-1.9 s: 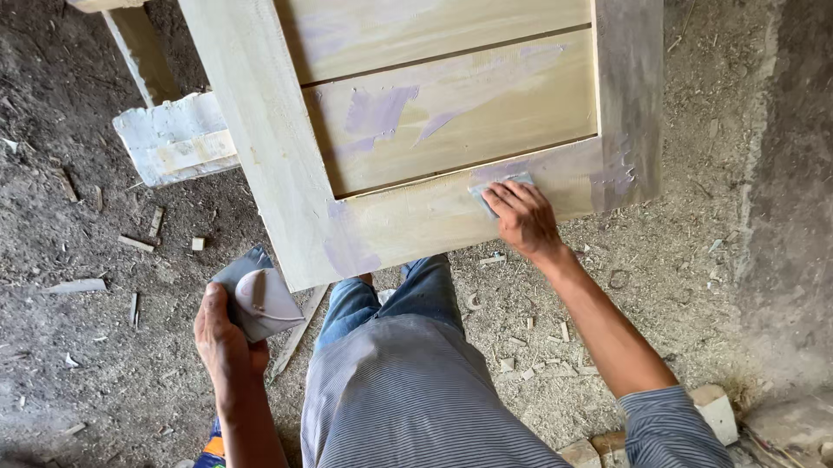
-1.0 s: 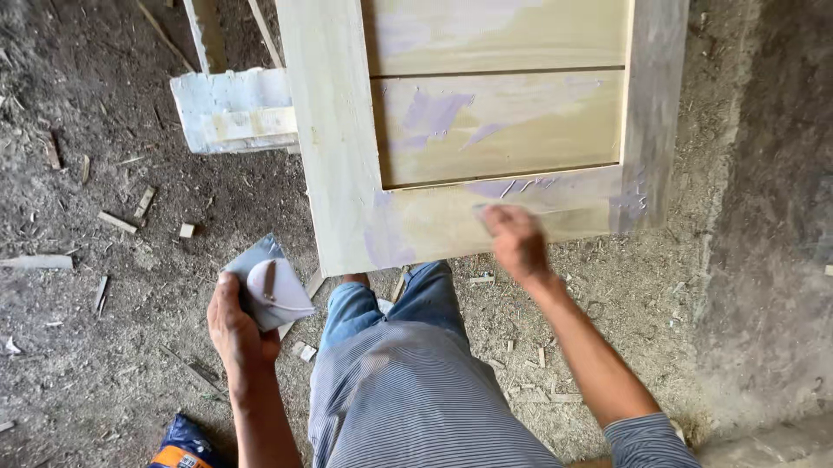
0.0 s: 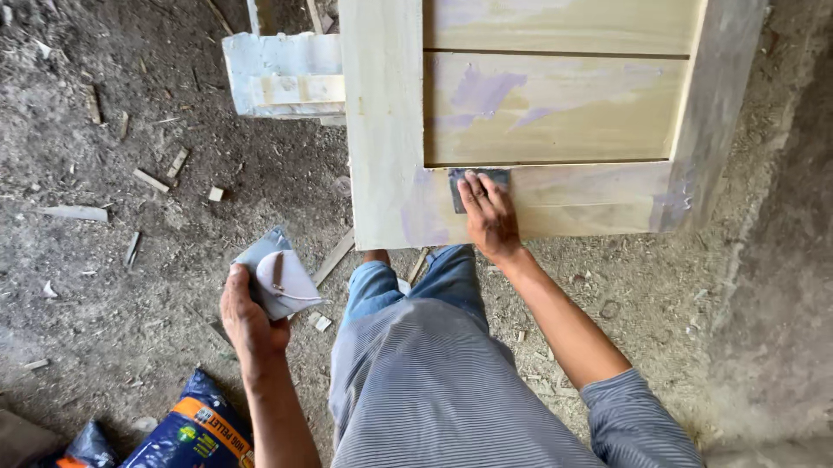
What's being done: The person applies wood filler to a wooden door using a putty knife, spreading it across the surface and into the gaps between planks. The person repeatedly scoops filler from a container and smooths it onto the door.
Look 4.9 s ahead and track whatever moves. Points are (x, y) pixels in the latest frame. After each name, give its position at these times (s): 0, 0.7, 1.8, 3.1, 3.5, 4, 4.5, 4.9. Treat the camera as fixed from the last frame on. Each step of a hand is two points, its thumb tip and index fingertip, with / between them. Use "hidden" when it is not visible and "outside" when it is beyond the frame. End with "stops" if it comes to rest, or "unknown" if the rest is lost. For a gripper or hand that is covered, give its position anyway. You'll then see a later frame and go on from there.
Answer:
metal plate with filler blob: (276, 274) (287, 253) (403, 230) (544, 215) (579, 251) (565, 244) (513, 166) (438, 156)
flat metal putty scraper: (476, 187) (530, 200) (670, 208) (661, 250) (633, 327) (645, 327) (600, 258) (614, 209)
left hand: (232, 271)/(253, 259) (244, 237)/(261, 228) (376, 199)/(390, 208) (528, 180)/(536, 195) (560, 206)/(564, 225) (556, 190)/(552, 207) (502, 131)/(506, 146) (417, 120)/(426, 143)
right hand: (476, 201)/(466, 180) (544, 211)/(533, 200) (678, 221)/(682, 203) (657, 269)/(657, 263) (605, 346)/(659, 323) (658, 333)/(660, 305) (604, 262)/(590, 245) (614, 228)/(622, 207)

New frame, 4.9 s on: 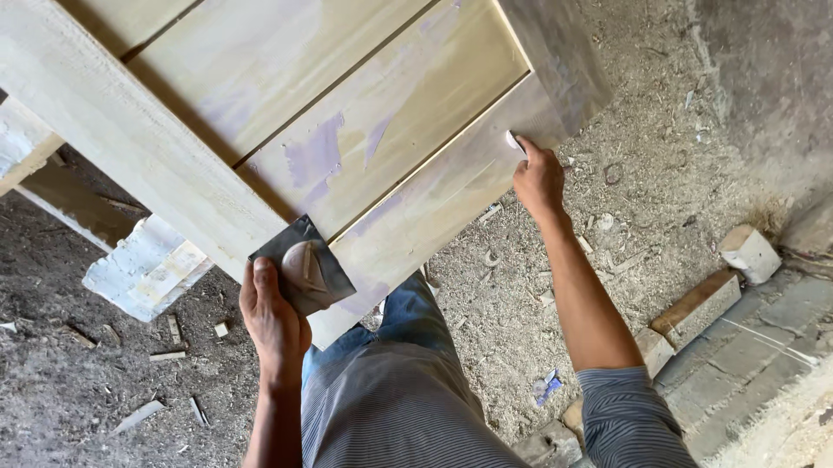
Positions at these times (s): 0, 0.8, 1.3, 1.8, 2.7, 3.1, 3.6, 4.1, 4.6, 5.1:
metal plate with filler blob: (302, 268) (282, 291) (264, 310) (257, 310) (225, 346) (255, 316) (281, 304) (268, 317) (259, 325) (245, 339)
flat metal putty scraper: (517, 143) (409, 237) (540, 132) (408, 235) (376, 266) (477, 216) (447, 242) (512, 166) (455, 257) (514, 151)
left hand: (257, 259)/(282, 267) (236, 281)/(259, 287) (214, 307)/(238, 315) (207, 308)/(231, 312) (169, 345)/(196, 347) (208, 317)/(232, 323) (230, 292)/(254, 302) (215, 312)/(241, 319) (206, 317)/(234, 323) (196, 333)/(218, 346)
right hand: (528, 160)/(523, 136) (412, 260)/(412, 233) (549, 146)/(544, 124) (418, 247)/(411, 226) (377, 272)/(369, 259) (491, 224)/(470, 209) (451, 256)/(450, 235) (518, 180)/(513, 166) (459, 256)/(453, 250) (522, 160)/(515, 143)

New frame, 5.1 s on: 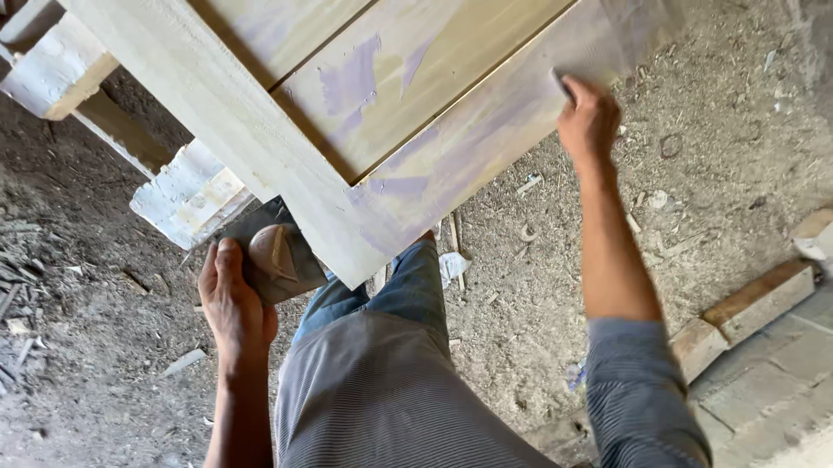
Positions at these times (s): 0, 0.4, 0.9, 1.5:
metal plate with filler blob: (272, 252) (282, 239) (363, 249) (382, 279)
flat metal putty scraper: (562, 87) (460, 194) (461, 243) (501, 270)
left hand: (224, 240)/(245, 255) (229, 228)/(250, 246) (324, 236)/(347, 231) (339, 251)/(370, 239)
right hand: (570, 97)/(564, 77) (468, 206)/(465, 185) (464, 265)/(463, 244) (517, 280)/(505, 261)

